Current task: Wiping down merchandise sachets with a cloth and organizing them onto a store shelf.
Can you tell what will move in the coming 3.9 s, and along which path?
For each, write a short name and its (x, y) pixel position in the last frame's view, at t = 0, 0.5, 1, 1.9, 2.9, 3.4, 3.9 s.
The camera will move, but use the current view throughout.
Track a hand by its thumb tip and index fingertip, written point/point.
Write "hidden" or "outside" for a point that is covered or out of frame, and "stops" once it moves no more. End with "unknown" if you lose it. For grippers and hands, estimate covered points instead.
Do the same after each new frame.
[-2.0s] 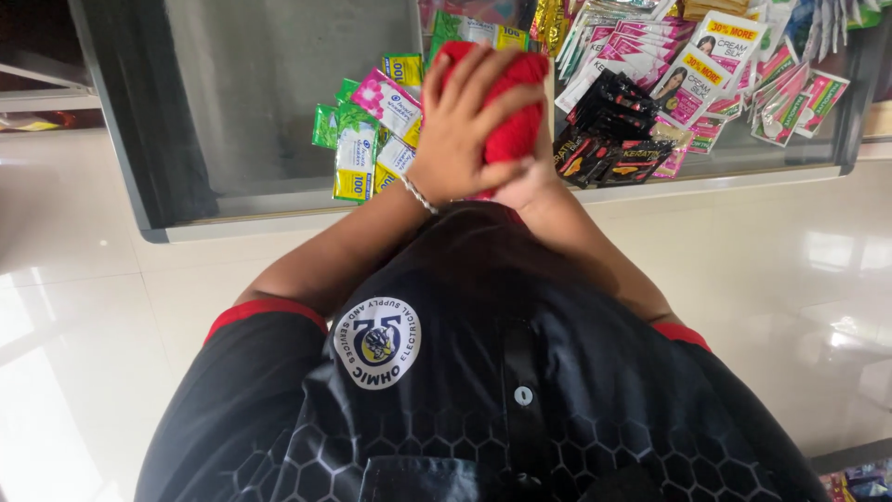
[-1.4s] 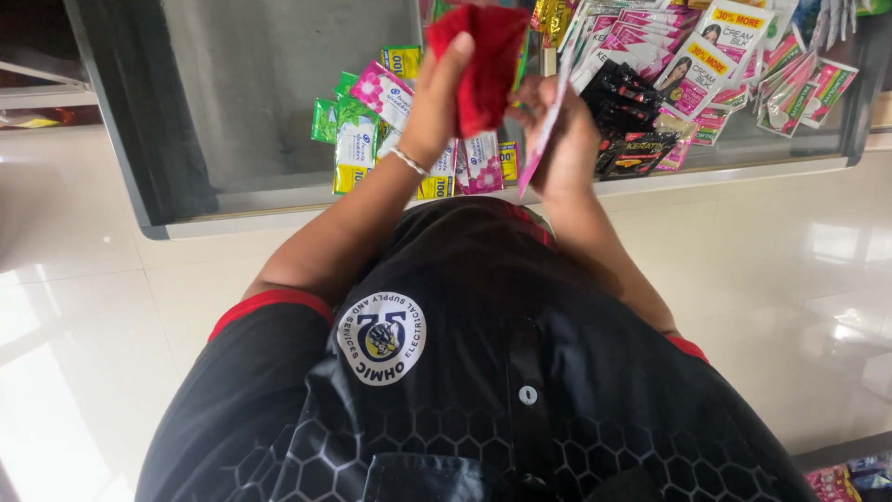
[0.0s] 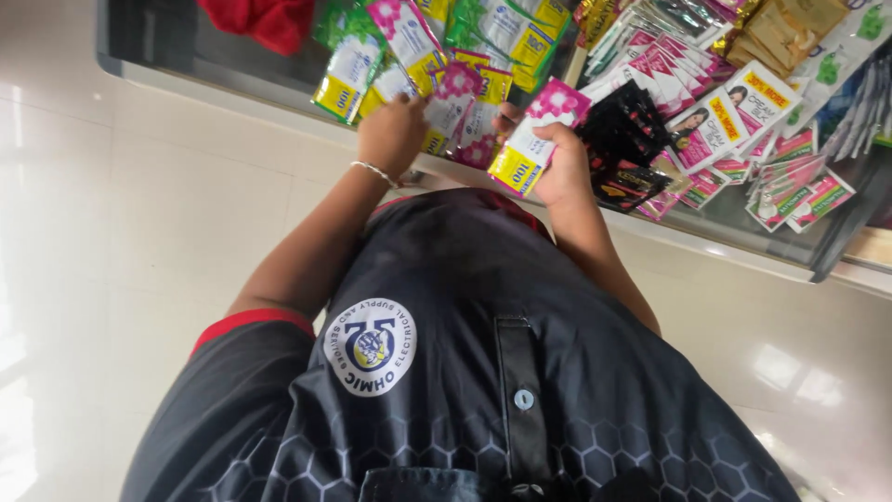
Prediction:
stack of pink shampoo sachets: (538, 137) (545, 146) (565, 138) (580, 123) (579, 136) (609, 115) (567, 153)
left hand: (425, 124)/(422, 105) (510, 131)/(514, 124) (541, 139)/(534, 133) (477, 135)/(464, 71) (478, 133)/(478, 97) (479, 110)/(487, 49) (525, 124)/(574, 119)
right hand: (537, 129)/(510, 113) (557, 115)/(529, 113) (568, 120)/(542, 111) (574, 103)/(556, 92) (576, 113)/(555, 103) (619, 86)/(592, 81) (599, 92)/(515, 124)

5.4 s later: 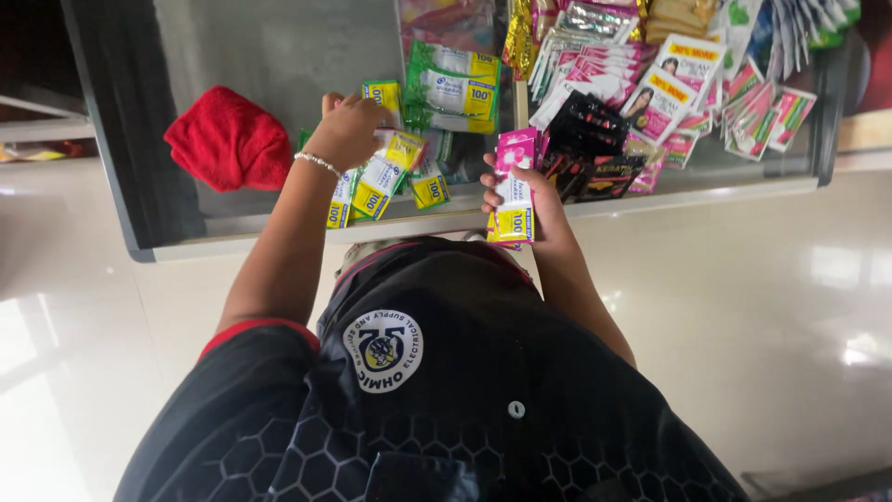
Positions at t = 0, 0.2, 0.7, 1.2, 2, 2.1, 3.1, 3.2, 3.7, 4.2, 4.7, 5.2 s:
stack of pink shampoo sachets: (514, 187) (509, 193) (495, 183) (486, 173) (403, 163) (347, 161) (217, 176) stops
folded strip of green shampoo sachets: (453, 88) (453, 88) (453, 88) (453, 88) (453, 88) (453, 88) (453, 88) (453, 88) (473, 96) (467, 160) (481, 160) (596, 231)
left hand: (381, 149)/(392, 121) (410, 165)/(419, 161) (486, 172)/(501, 94) (497, 208)/(499, 148) (441, 202)/(426, 148) (390, 188)/(378, 153) (338, 154)/(296, 99) (377, 137)/(352, 85) (458, 87)/(463, 39) (459, 170)/(476, 116) (418, 124)/(414, 111) (569, 243)/(582, 230)
right hand: (515, 170)/(487, 160) (508, 168)/(488, 163) (481, 196)/(475, 176) (464, 168)/(491, 144) (395, 182)/(410, 137) (353, 211)/(351, 150) (420, 175)/(414, 159) (445, 173)/(441, 162) (477, 166)/(459, 165) (471, 187)/(473, 164) (493, 172)/(482, 154) (594, 255)/(588, 235)

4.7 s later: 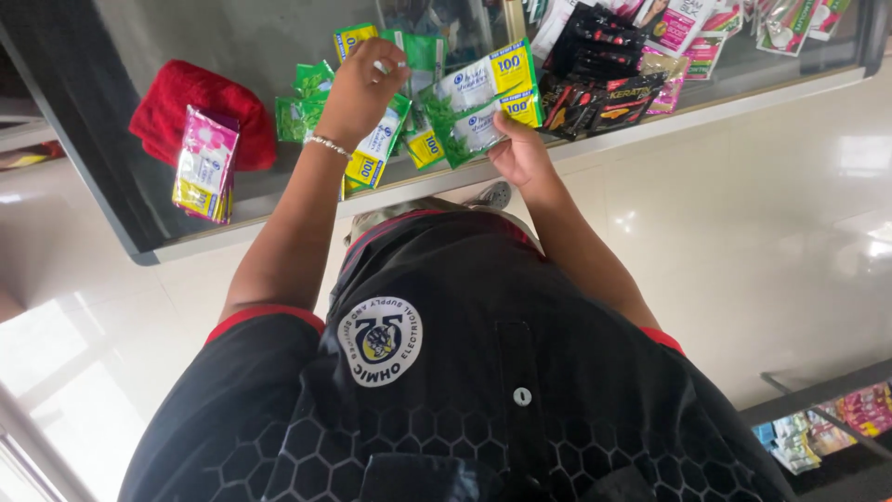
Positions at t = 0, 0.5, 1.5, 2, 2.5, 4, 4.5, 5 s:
folded strip of green shampoo sachets: (482, 102) (623, 165) (859, 388) outside outside outside outside outside
left hand: (407, 71)/(400, 56) (589, 183)/(601, 165) outside/(889, 372) outside outside outside outside outside
right hand: (497, 113)/(482, 94) (616, 192)/(608, 169) (828, 385)/(816, 373) outside outside outside outside outside

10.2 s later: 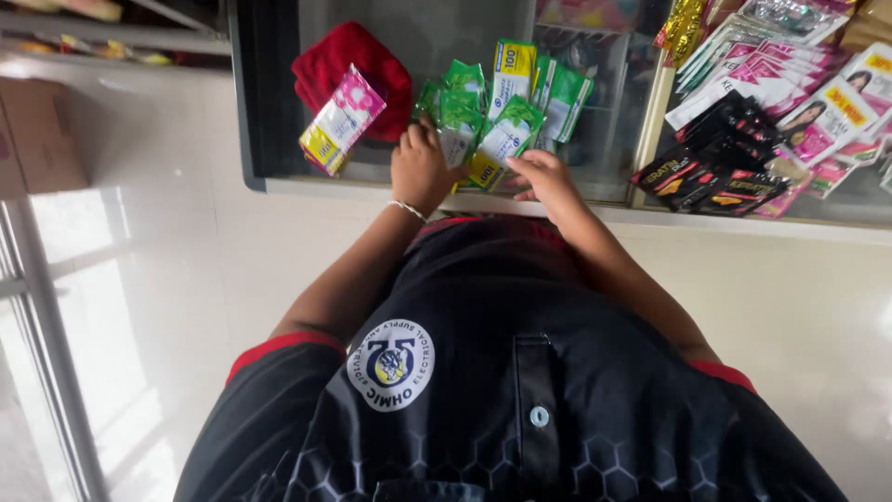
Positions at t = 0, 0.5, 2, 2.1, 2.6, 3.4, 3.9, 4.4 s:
stack of green shampoo sachets: (505, 142) (531, 159) (612, 151) (608, 142) (556, 160) (615, 156) (596, 161) (607, 140)
left hand: (469, 170)/(421, 114) (436, 140)/(427, 110) (471, 118)/(475, 69) (486, 127)/(491, 77) (559, 139)/(577, 93) (473, 131)/(467, 73) (474, 114)/(477, 88) (583, 129)/(616, 125)
right hand: (514, 165)/(514, 161) (529, 159)/(540, 149) (620, 126)/(600, 117) (620, 116)/(596, 106) (588, 137)/(546, 113) (629, 141)/(601, 119) (590, 146)/(574, 126) (629, 108)/(589, 105)

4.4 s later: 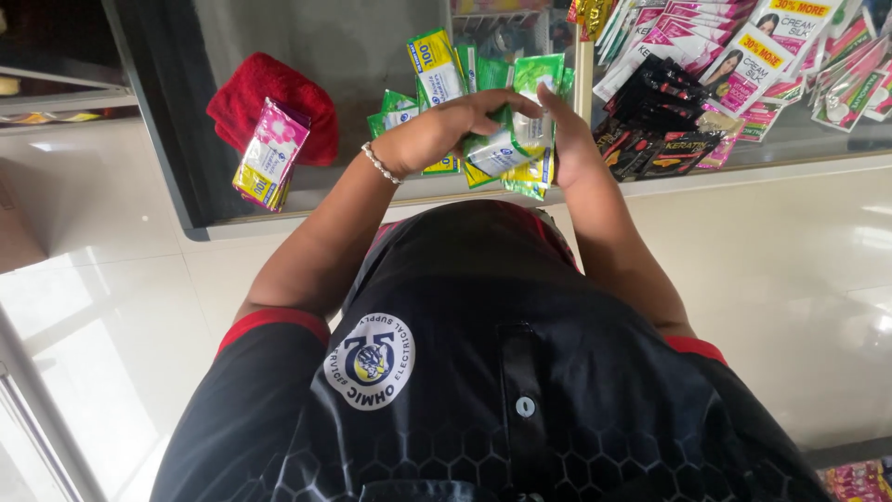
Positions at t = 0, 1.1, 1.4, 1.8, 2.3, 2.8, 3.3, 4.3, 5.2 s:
stack of green shampoo sachets: (532, 125) (553, 133) (572, 165) (593, 213) (619, 244) (625, 323) (696, 441) outside (556, 249)
left hand: (493, 126)/(528, 115) (440, 135)/(459, 83) (474, 136)/(478, 100) (585, 167)/(587, 146) (608, 241)/(623, 216) (604, 294)/(632, 268) (618, 356)/(635, 350) (617, 425)/(618, 441) (449, 200)/(464, 205)
right hand: (545, 91)/(510, 93) (558, 118)/(534, 100) (577, 147)/(563, 126) (607, 203)/(591, 175) (637, 230)/(615, 204) (657, 322)/(644, 287) (750, 456)/(723, 410) outside/(662, 484) (548, 250)/(550, 203)

